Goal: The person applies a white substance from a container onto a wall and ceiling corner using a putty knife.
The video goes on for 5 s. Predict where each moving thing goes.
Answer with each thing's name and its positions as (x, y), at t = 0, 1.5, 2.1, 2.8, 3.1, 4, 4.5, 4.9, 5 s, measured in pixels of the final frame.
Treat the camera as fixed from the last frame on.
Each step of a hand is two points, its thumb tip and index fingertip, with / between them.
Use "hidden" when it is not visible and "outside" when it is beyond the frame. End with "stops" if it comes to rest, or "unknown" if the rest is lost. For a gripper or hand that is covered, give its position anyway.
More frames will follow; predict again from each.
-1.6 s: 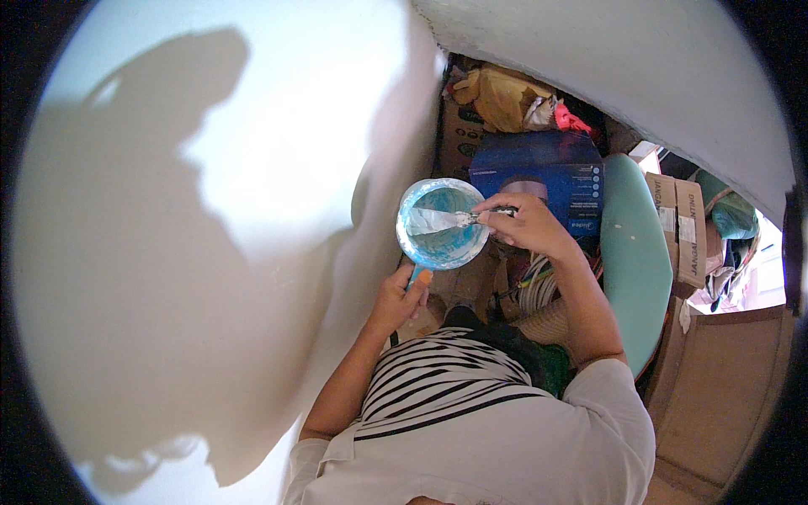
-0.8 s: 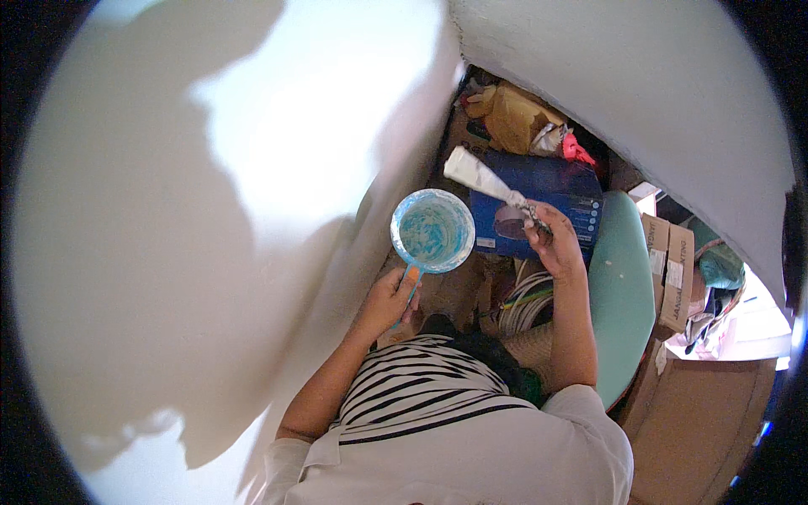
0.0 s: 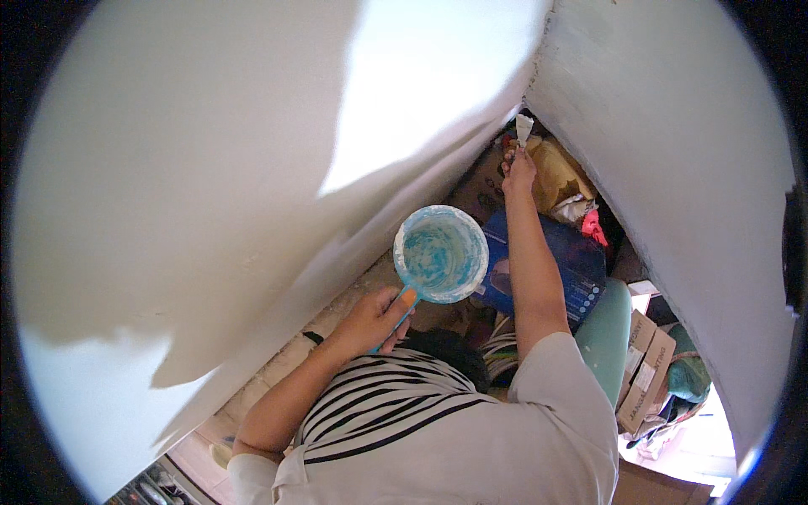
blue plastic dipper with handle: (441, 254) (444, 244) (440, 246) (439, 246) (440, 245) (435, 251) (453, 256) (464, 263) (466, 263)
putty knife: (523, 140) (521, 112) (528, 120) (524, 124) (524, 114) (531, 180) (522, 316) (501, 279) (500, 274)
left hand: (415, 295)/(408, 315) (424, 281)/(416, 302) (421, 283)/(414, 303) (421, 283)/(414, 304) (420, 283)/(414, 303) (411, 292)/(407, 309) (409, 297)/(409, 309) (424, 307)/(407, 308) (424, 309)/(408, 310)
right hand: (520, 148)/(515, 145) (524, 112)/(523, 109) (529, 118)/(525, 120) (527, 122)/(523, 123) (529, 115)/(524, 111) (549, 204)/(542, 197) (556, 351)/(559, 333) (502, 303)/(512, 294) (500, 299)/(510, 291)

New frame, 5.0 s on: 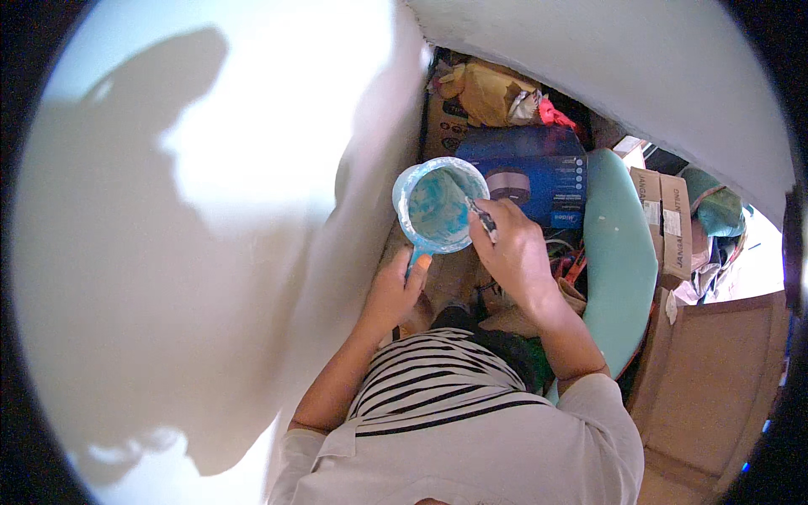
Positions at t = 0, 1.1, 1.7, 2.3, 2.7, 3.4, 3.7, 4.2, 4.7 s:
blue plastic dipper with handle: (442, 206) (426, 189) (422, 186) (437, 190) (432, 188) (432, 182) (436, 184) (428, 186) (431, 188)
putty knife: (467, 199) (455, 189) (442, 232) (429, 218) (461, 195) (465, 195) (453, 205) (433, 217) (436, 206)
left hand: (428, 260)/(417, 269) (406, 241)/(412, 251) (406, 241)/(413, 247) (417, 247)/(419, 244) (417, 244)/(420, 244) (417, 242)/(412, 243) (421, 243)/(415, 241) stops
right hand: (477, 219)/(484, 208) (471, 204)/(476, 192) (469, 274)/(475, 244) (436, 257)/(444, 229) (474, 219)/(477, 203) (485, 225)/(491, 209) (470, 244)/(470, 227) (447, 240)/(452, 225) (446, 222)/(444, 210)

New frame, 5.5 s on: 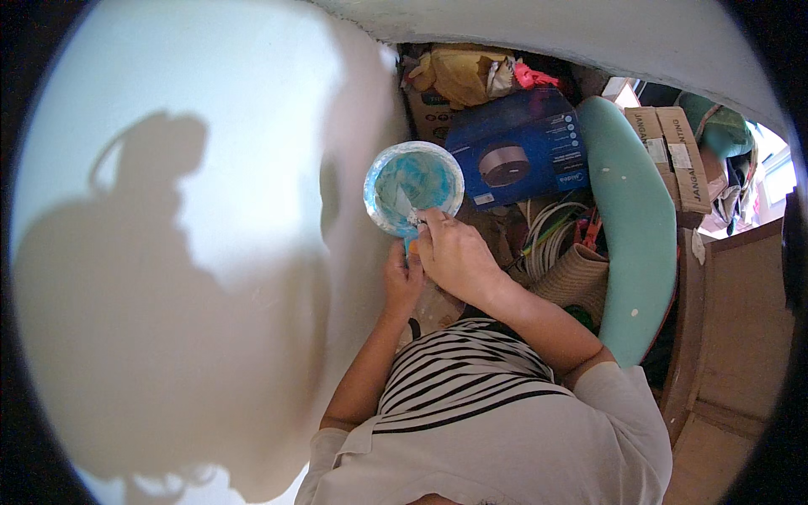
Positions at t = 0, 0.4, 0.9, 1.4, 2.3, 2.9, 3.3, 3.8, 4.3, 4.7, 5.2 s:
blue plastic dipper with handle: (414, 189) (411, 190) (413, 190) (406, 188) (400, 186) (397, 183) (396, 184) (384, 181) (378, 184) (374, 173) (374, 168)
putty knife: (414, 217) (414, 206) (419, 203) (433, 193) (400, 236) (406, 217) (384, 226) (406, 216) (356, 223) (342, 207) (369, 159)
left hand: (416, 244)/(418, 239) (416, 245)/(422, 249) (412, 243)/(420, 249) (406, 241)/(413, 246) (414, 250)/(412, 232) (427, 252)/(415, 230) (425, 246)/(414, 228) (416, 239)/(406, 222) (411, 236)/(419, 225) (403, 227)/(419, 218) (401, 224)/(418, 214)
right hand: (425, 233)/(428, 218) (428, 220)/(428, 208) (429, 216)/(435, 202) (459, 194)/(455, 192) (411, 262)/(417, 230) (411, 234)/(411, 215) (388, 245)/(395, 221) (406, 239)/(414, 212) (358, 241)/(370, 220) (338, 212)/(340, 209) (371, 150)/(366, 163)

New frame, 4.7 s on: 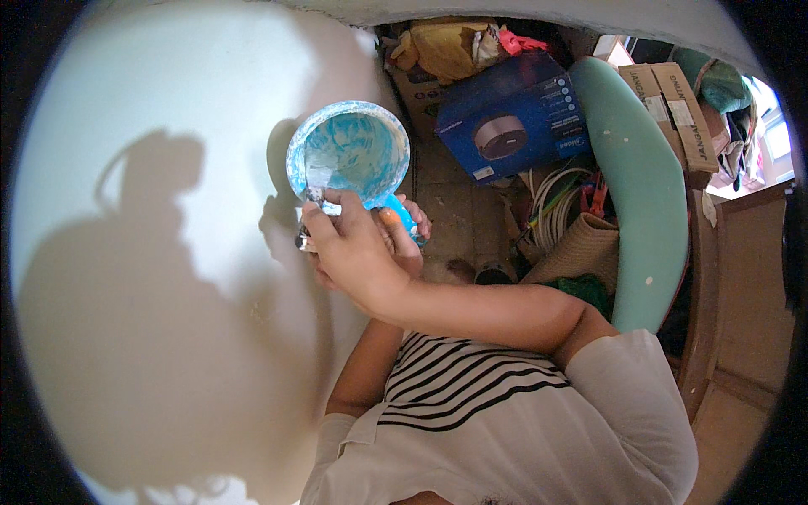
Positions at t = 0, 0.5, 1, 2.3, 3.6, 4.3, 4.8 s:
blue plastic dipper with handle: (348, 158) (351, 152) (366, 141) (403, 156) (406, 174) (404, 178) (406, 181)
putty knife: (313, 198) (334, 141) (368, 171) (438, 143) (444, 92) (418, 62) (405, 48)
left hand: (386, 211)/(405, 200) (386, 208)/(404, 196) (398, 209)/(399, 200) (392, 215)/(383, 232) (400, 210)/(414, 231) (410, 220)/(420, 236) (415, 223)/(424, 233)
right hand: (307, 205)/(314, 200) (334, 132)/(331, 146) (382, 183)/(377, 176) (462, 149)/(458, 136) (473, 101)/(465, 90) (426, 66)/(423, 67) (412, 50)/(411, 52)

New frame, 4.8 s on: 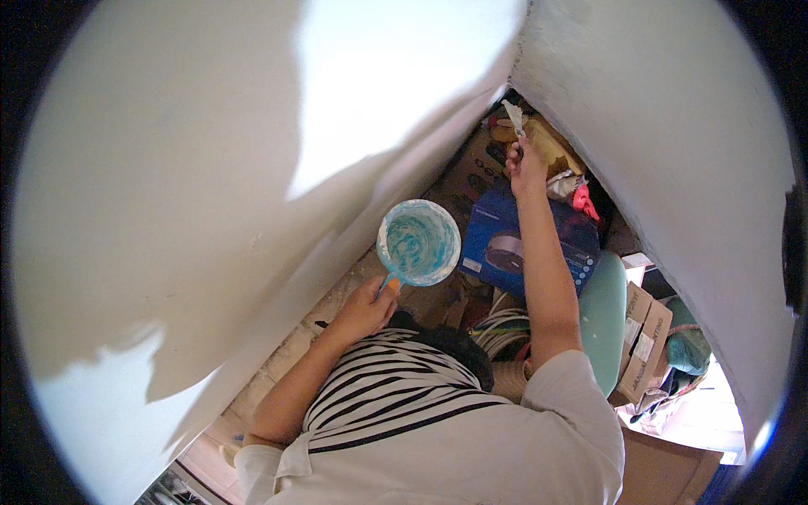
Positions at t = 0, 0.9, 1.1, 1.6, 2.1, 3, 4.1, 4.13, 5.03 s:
putty knife: (519, 131) (533, 104) (530, 101) (530, 101) (534, 91) (522, 92) (530, 87) (529, 86) (523, 50)
right hand: (523, 138)/(520, 138) (538, 105)/(536, 109) (530, 103)/(529, 106) (534, 99)/(534, 103) (542, 83)/(544, 88) (527, 90)/(527, 94) (534, 83)/(534, 89) (534, 83)/(534, 88) (527, 48)/(524, 52)

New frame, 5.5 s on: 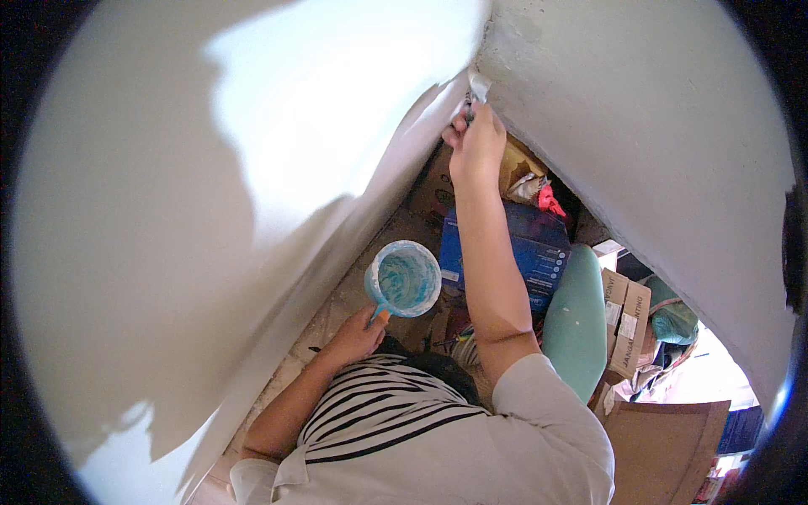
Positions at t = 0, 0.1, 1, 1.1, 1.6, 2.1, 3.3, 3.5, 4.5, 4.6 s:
putty knife: (476, 100) (478, 119) (483, 96) (482, 101) (488, 105) (477, 117) (487, 96) (485, 107) stops
right hand: (476, 105)/(470, 106) (481, 123)/(476, 122) (484, 95)/(481, 95) (482, 102)/(479, 102) (492, 106)/(486, 106) (472, 120)/(468, 122) (478, 97)/(473, 98) (475, 113)/(473, 108) stops

